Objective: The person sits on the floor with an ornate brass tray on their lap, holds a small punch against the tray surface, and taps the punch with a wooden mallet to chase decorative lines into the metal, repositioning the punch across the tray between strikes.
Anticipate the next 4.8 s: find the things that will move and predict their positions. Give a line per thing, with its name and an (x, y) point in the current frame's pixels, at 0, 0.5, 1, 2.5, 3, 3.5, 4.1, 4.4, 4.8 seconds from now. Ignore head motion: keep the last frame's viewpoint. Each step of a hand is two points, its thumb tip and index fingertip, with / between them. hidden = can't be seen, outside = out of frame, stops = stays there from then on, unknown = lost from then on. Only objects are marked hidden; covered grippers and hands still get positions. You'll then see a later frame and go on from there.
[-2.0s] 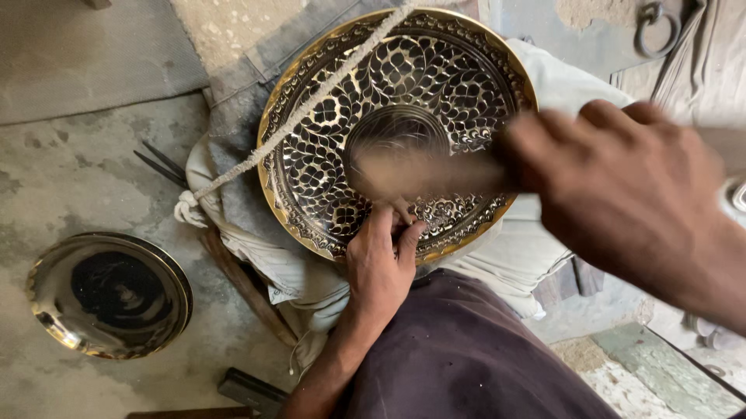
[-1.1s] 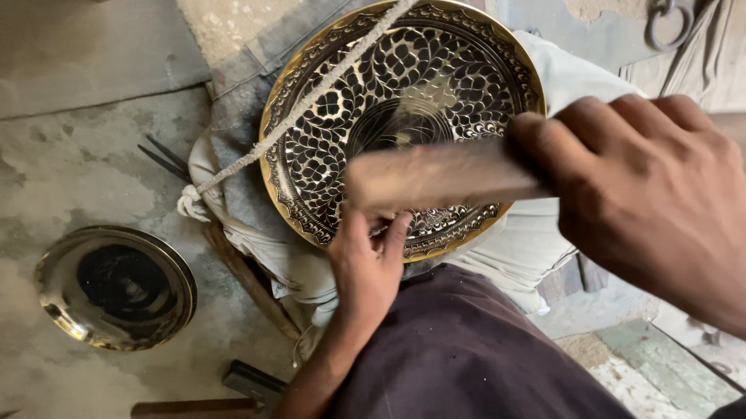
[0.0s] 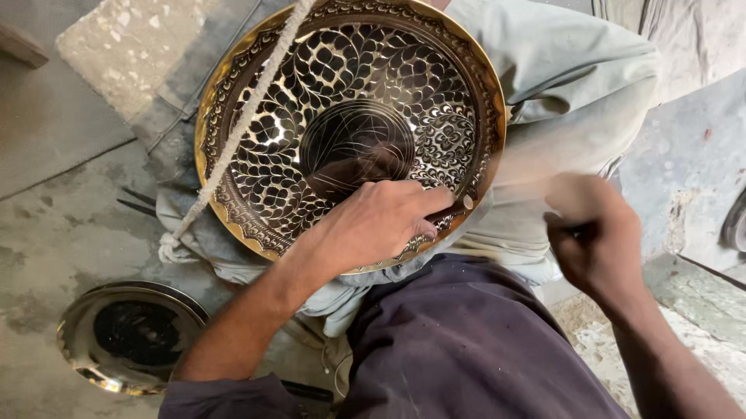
wooden mallet stick: (571, 198) (563, 211) (597, 212) (572, 183) (607, 181) (600, 155) (579, 178) (630, 128) (612, 169)
small metal punch: (455, 207) (450, 210) (457, 209) (426, 193) (432, 196) (435, 194) (440, 191) stops
left hand: (432, 228)/(448, 201) (439, 230)/(447, 202) (437, 230)/(456, 199) (435, 222)/(427, 196) (436, 222)/(439, 186) (435, 221)/(437, 190) (438, 216)/(444, 184) stops
right hand: (553, 212)/(563, 187) (570, 228)/(566, 188) (562, 230)/(582, 207) (587, 209)/(571, 164) (601, 194)/(610, 143) (568, 189)/(587, 147) (587, 197)/(579, 151) (568, 200)/(577, 148) (576, 199)/(597, 157)

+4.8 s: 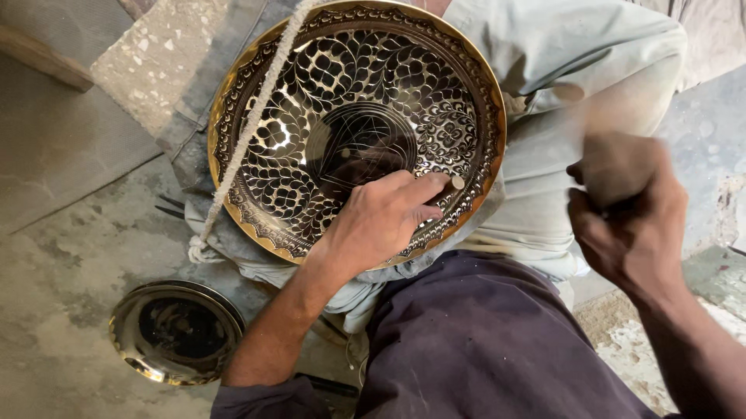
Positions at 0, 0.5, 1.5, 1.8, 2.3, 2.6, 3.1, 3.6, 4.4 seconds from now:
wooden mallet stick: (618, 157) (586, 198) (605, 131) (563, 124) (579, 148) (579, 158) (614, 110) (606, 116) (555, 121)
small metal punch: (445, 190) (444, 190) (412, 191) (411, 191) (411, 190) (409, 194) (411, 189) (377, 189) (388, 191)
left hand: (432, 211)/(445, 182) (431, 211)/(442, 185) (427, 208)/(415, 179) (426, 205)/(414, 178) (425, 204)/(414, 178) (429, 204)/(415, 180) (424, 208)/(414, 179) (401, 196)/(381, 180) (412, 198)/(390, 180)
right hand: (582, 190)/(602, 146) (598, 215)/(583, 170) (567, 176)/(590, 125) (562, 149)/(561, 98) (575, 160)/(569, 119) (599, 172)/(578, 131) (557, 158)/(574, 113) (614, 128)/(604, 78) (569, 144)/(547, 84)

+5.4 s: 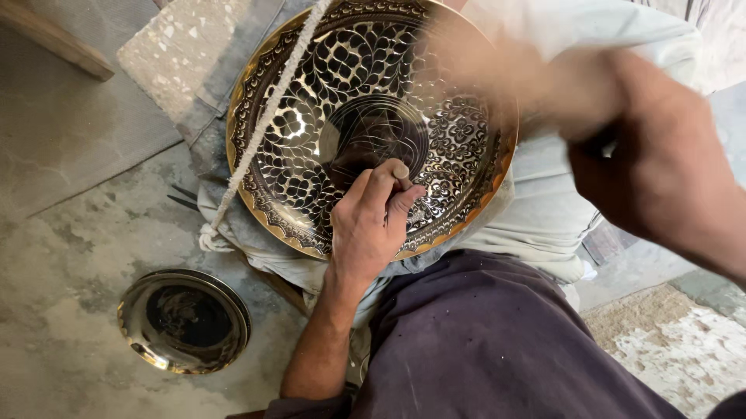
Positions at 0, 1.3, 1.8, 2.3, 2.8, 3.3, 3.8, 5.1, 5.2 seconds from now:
wooden mallet stick: (559, 91) (657, 83) (590, 120) (617, 121) (599, 153) (606, 133) (577, 73) (540, 105) (534, 123)
small metal punch: (403, 180) (429, 168) (432, 168) (436, 168) (435, 167) (381, 166) (384, 179) stops
left hand: (422, 187)/(406, 168) (434, 186)/(432, 151) (436, 183)/(436, 146) (438, 182)/(440, 147) (434, 182)/(444, 140) (407, 171)/(389, 161) (406, 182)/(383, 172) (401, 178)/(382, 165) (399, 178)/(382, 159)
right hand: (575, 134)/(570, 71) (582, 167)/(593, 94) (588, 142)/(595, 119) (591, 147)/(600, 124) (602, 164)/(582, 123) (625, 159)/(597, 102) (542, 138)/(521, 88) (545, 139)/(530, 78) (560, 142)/(531, 92)

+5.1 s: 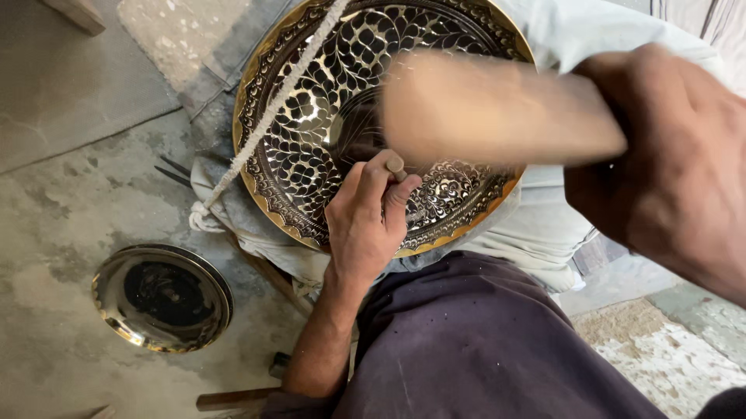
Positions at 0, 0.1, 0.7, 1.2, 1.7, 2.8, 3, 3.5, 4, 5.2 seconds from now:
wooden mallet stick: (577, 116) (565, 134) (566, 136) (552, 105) (408, 170) (361, 160) (382, 163) (362, 153) (349, 166) (673, 216)
small metal punch: (399, 172) (398, 173) (397, 180) (359, 202) hidden hidden hidden (361, 193) (364, 195) (338, 269)
left hand: (416, 175)/(397, 160) (413, 176)/(398, 154) (417, 183)/(397, 168) (392, 190)/(370, 197) (385, 191)/(371, 190) (385, 190)/(369, 182) (384, 191)/(370, 183) (383, 191)/(369, 183) (387, 195)/(371, 195) (371, 282)/(343, 259)
right hand: (576, 152)/(572, 87) (588, 157)/(568, 101) (582, 169)/(572, 99) (556, 130)/(574, 58) (445, 146)/(424, 125) (442, 180)/(402, 122) (448, 161)/(408, 120) (432, 170)/(409, 123) (432, 204)/(401, 135) (606, 262)/(640, 240)

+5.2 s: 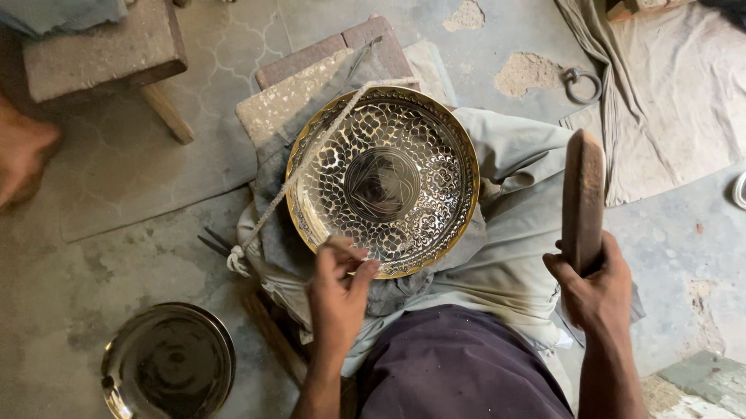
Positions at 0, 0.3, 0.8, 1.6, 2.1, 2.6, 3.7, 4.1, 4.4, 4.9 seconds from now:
wooden mallet stick: (583, 215) (582, 192) (500, 151) (538, 167) (544, 168) (556, 172) (537, 193) (543, 205) (535, 203) (541, 177)
small metal punch: (350, 253) (403, 208) (403, 206) (396, 207) (394, 202) (411, 183) (429, 182) (428, 182) (407, 185) (396, 198)
left hand: (374, 263)/(353, 246) (421, 221)/(410, 206) (422, 217)/(406, 211) (420, 216)/(410, 207) (411, 207)/(402, 204) (413, 201)/(413, 171) (414, 196)/(432, 171) (411, 192)/(435, 170) (410, 202)/(411, 179) (401, 212)/(399, 188)
right hand: (551, 257)/(572, 240) (547, 228)/(575, 199) (511, 169)/(489, 118) (521, 179)/(490, 148) (538, 174)/(505, 143) (557, 189)/(555, 149) (535, 207)/(538, 171) (538, 220)/(533, 183) (535, 220)/(530, 184) (518, 181)/(489, 139)

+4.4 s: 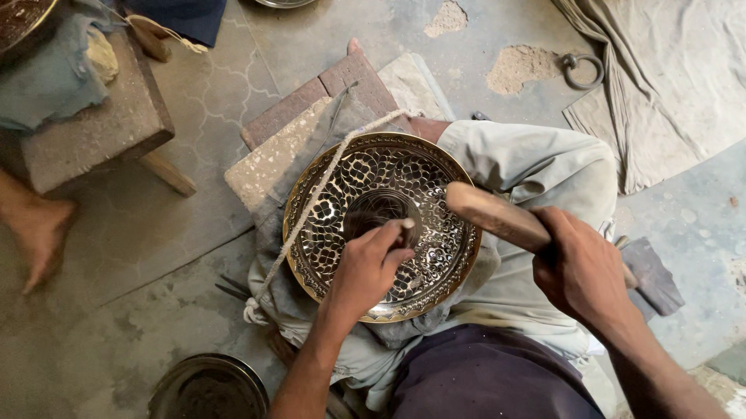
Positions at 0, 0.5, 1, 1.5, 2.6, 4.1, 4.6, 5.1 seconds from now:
wooden mallet stick: (542, 235) (544, 212) (510, 219) (525, 222) (508, 241) (532, 216) (479, 207) (476, 196)
small metal punch: (406, 233) (396, 246) (397, 246) (399, 248) (404, 244) (381, 252) stops
left hand: (411, 249)/(408, 226) (403, 259)/(398, 234) (405, 257)/(401, 231) (406, 257)/(399, 241) (402, 257)/(403, 235) (394, 262)/(382, 242) stops
right hand: (545, 253)/(534, 215) (521, 217)/(482, 178) (522, 236)/(485, 190) (525, 234)/(480, 193) (523, 261)/(507, 200) (526, 226)/(490, 189) (491, 217)/(461, 182) (493, 214)/(457, 189)

